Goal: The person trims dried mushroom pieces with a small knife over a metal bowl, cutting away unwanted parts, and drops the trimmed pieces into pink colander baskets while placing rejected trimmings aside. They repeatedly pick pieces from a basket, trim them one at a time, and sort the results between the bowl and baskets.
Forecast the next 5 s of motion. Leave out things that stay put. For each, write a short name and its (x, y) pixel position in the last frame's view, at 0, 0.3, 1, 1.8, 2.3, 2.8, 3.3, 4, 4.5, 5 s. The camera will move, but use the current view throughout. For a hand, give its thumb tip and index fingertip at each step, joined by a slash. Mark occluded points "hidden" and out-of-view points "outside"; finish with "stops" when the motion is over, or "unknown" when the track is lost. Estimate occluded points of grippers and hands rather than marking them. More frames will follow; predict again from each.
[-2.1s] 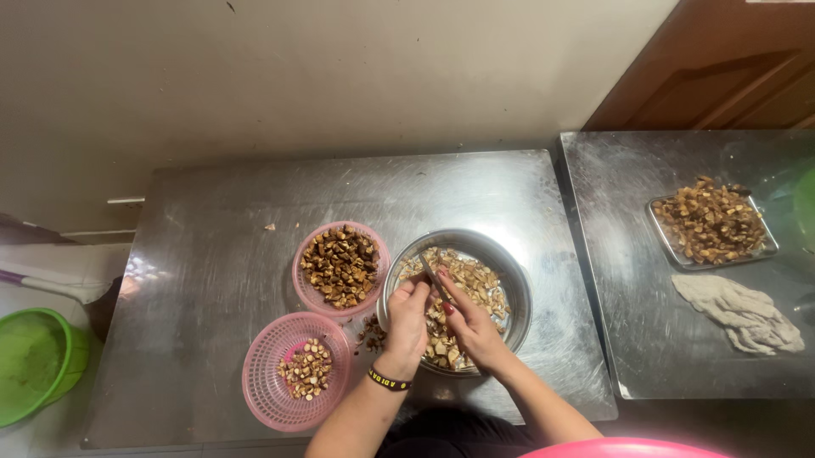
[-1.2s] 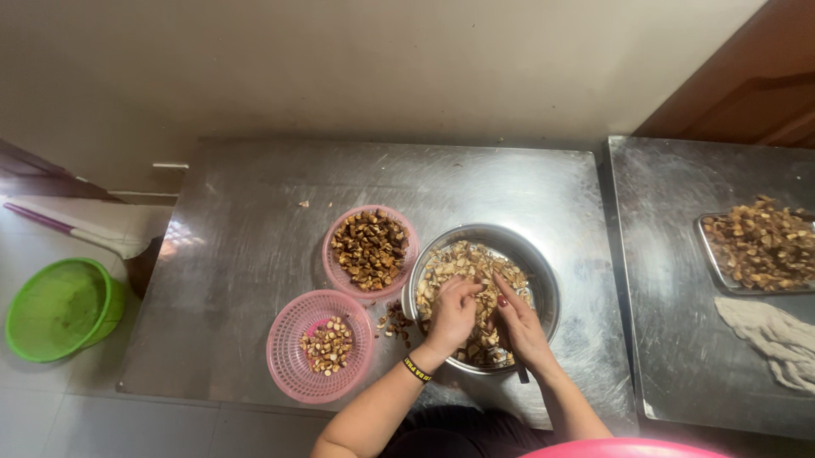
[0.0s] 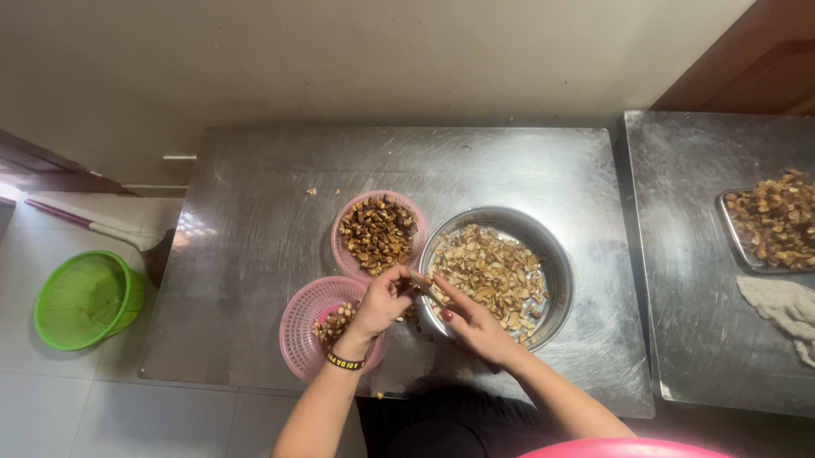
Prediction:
small knife: (441, 300) (425, 311) (421, 320) (421, 326) (447, 296) (482, 286) (511, 291) (482, 275) stops
dried mushroom piece: (415, 284) (403, 301) (399, 314) (390, 302) (432, 287) (466, 274) (472, 263) stops
left hand: (419, 293)/(423, 279) (408, 310)/(416, 299) (398, 323)/(394, 312) (381, 302)/(380, 291) (432, 284)/(440, 274) (472, 271)/(475, 263) (463, 260)/(472, 250) (471, 264)/(477, 256) (463, 261)/(470, 254) (471, 268)/(475, 258)
right hand: (444, 315)/(438, 274) (437, 332)/(422, 296) (428, 318)/(413, 291) (428, 322)/(407, 296) (453, 315)/(448, 278) (485, 312)/(494, 273) (512, 280)/(509, 250) (482, 294)/(485, 262) (492, 296)/(488, 258) (483, 290)/(483, 262)

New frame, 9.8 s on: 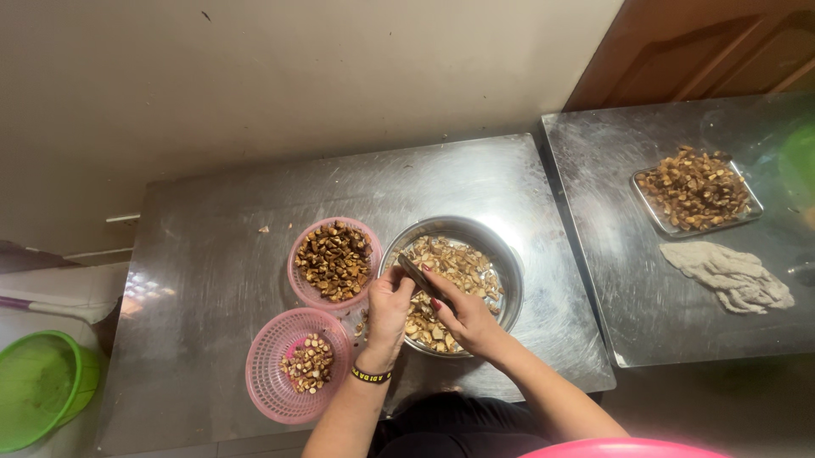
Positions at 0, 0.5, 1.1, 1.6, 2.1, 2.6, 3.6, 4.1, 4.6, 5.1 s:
small knife: (425, 284) (458, 282) (426, 280) (462, 284) (426, 283) (459, 287) (467, 307) (461, 309) (428, 317) (417, 286)
dried mushroom piece: hidden hidden hidden hidden hidden hidden hidden hidden (372, 278) (403, 284)
left hand: (414, 274)/(419, 268) (410, 270)/(414, 262) (417, 273)/(422, 269) (410, 270)/(415, 263) (417, 276)/(422, 272) (409, 271)/(414, 265) (421, 282)/(424, 277) (338, 257)/(330, 246) (368, 272)/(370, 262) (409, 286)/(413, 275)
right hand: (436, 305)/(428, 269) (461, 272)/(450, 255) (437, 302)/(428, 266) (459, 277)/(455, 248) (437, 304)/(429, 269) (457, 282)/(454, 249) (466, 299)/(455, 269) (455, 302)/(446, 274) (428, 322)/(413, 287) (429, 313)/(424, 275)

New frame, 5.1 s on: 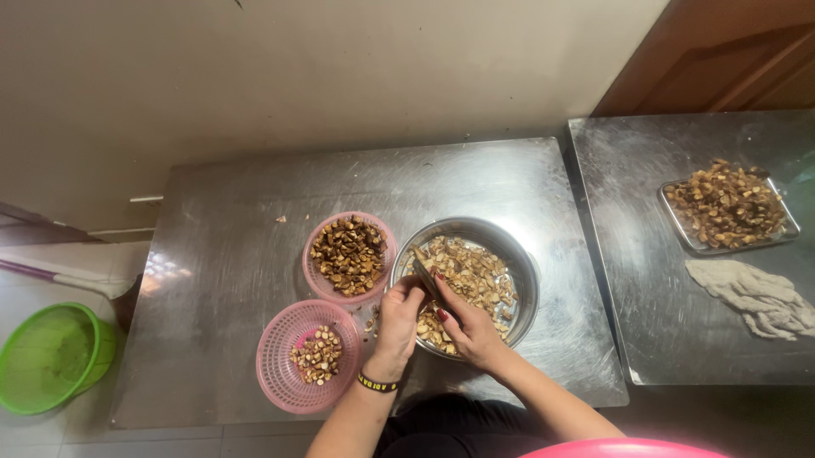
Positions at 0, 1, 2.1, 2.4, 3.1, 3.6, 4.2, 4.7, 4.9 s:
small knife: (432, 286) (444, 287) (469, 288) (441, 289) (471, 284) (447, 283) (444, 283) (478, 316) (478, 319)
dried mushroom piece: (418, 284) (429, 284) (437, 272) (426, 281) (435, 274) (434, 280) (433, 285) hidden hidden
left hand: (423, 286)/(428, 275) (437, 287)/(442, 277) (429, 281)/(434, 269) (431, 282)/(437, 268) (428, 279)/(433, 268) (435, 282)/(441, 273) (437, 287)/(445, 280) (446, 293)/(450, 285) (448, 294)/(449, 290)
right hand: (443, 315)/(440, 276) (454, 309)/(451, 275) (473, 291)/(467, 265) (454, 315)/(446, 275) (476, 285)/(466, 265) (452, 305)/(454, 273) (450, 307)/(449, 276) (475, 299)/(468, 274) (476, 304)/(469, 276)

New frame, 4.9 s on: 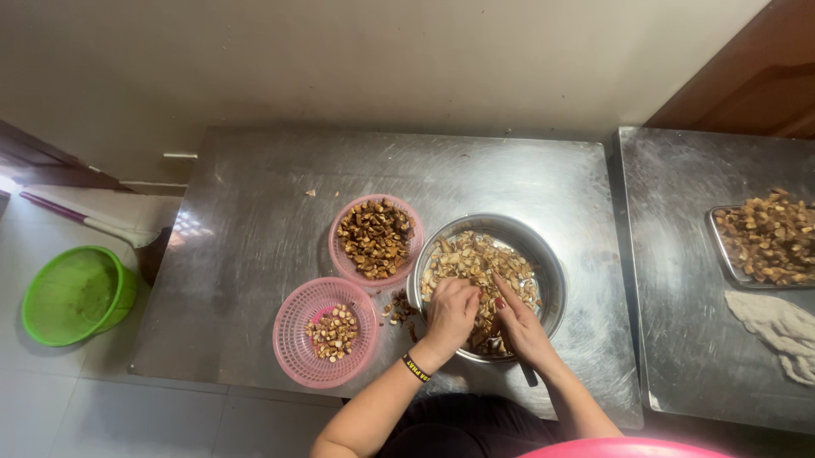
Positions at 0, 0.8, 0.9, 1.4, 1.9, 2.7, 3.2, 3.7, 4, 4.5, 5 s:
small knife: (502, 321) (505, 321) (504, 321) (488, 318) (458, 290) (493, 293) (478, 285) (479, 284) (494, 302) (481, 287) (500, 297)
dried mushroom piece: hidden hidden hidden (404, 252) (441, 282) (465, 269) (460, 278) (462, 275) (474, 274) (465, 277) (473, 271)
left hand: (474, 291)/(475, 288) (374, 251)/(372, 240) (377, 252)/(373, 241) (400, 249)/(408, 239) (446, 280)/(457, 271) (457, 281)/(465, 267) (467, 283)/(473, 272) stops
right hand: (501, 305)/(497, 276) (502, 303)/(499, 273) (500, 303)/(496, 274) (488, 311)/(482, 283) (467, 315)/(464, 278) (494, 300)/(493, 266) (483, 309)/(487, 276) (489, 311)/(490, 271) (496, 298)/(487, 269) (490, 313)/(488, 272) (505, 302)/(503, 268)

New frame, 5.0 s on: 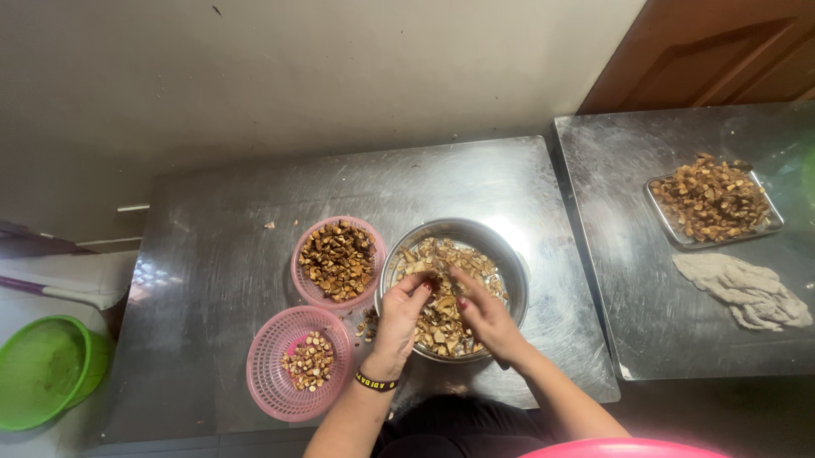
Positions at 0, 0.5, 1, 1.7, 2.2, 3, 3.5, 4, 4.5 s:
small knife: (457, 298) (455, 302) (442, 292) (452, 298) (456, 309) (444, 298) (452, 306) (448, 303) (459, 331)
dried mushroom piece: (430, 277) (428, 285) (425, 287) (429, 282) (433, 281) (427, 294) (436, 300) (431, 300) hidden
left hand: (428, 287)/(434, 274) (432, 291)/(439, 282) (431, 290)/(437, 280) (432, 289)/(437, 274) (429, 287)/(433, 278) (434, 295)/(441, 289) (443, 303)/(448, 298) (438, 301)/(440, 298) (438, 313)/(435, 307)
right hand: (462, 302)/(456, 269) (453, 303)/(440, 280) (452, 315)/(444, 278) (456, 312)/(449, 276) (458, 306)/(444, 277) (452, 316)/(444, 287) (458, 316)/(449, 291) (452, 318)/(449, 282) (451, 311)/(445, 292)

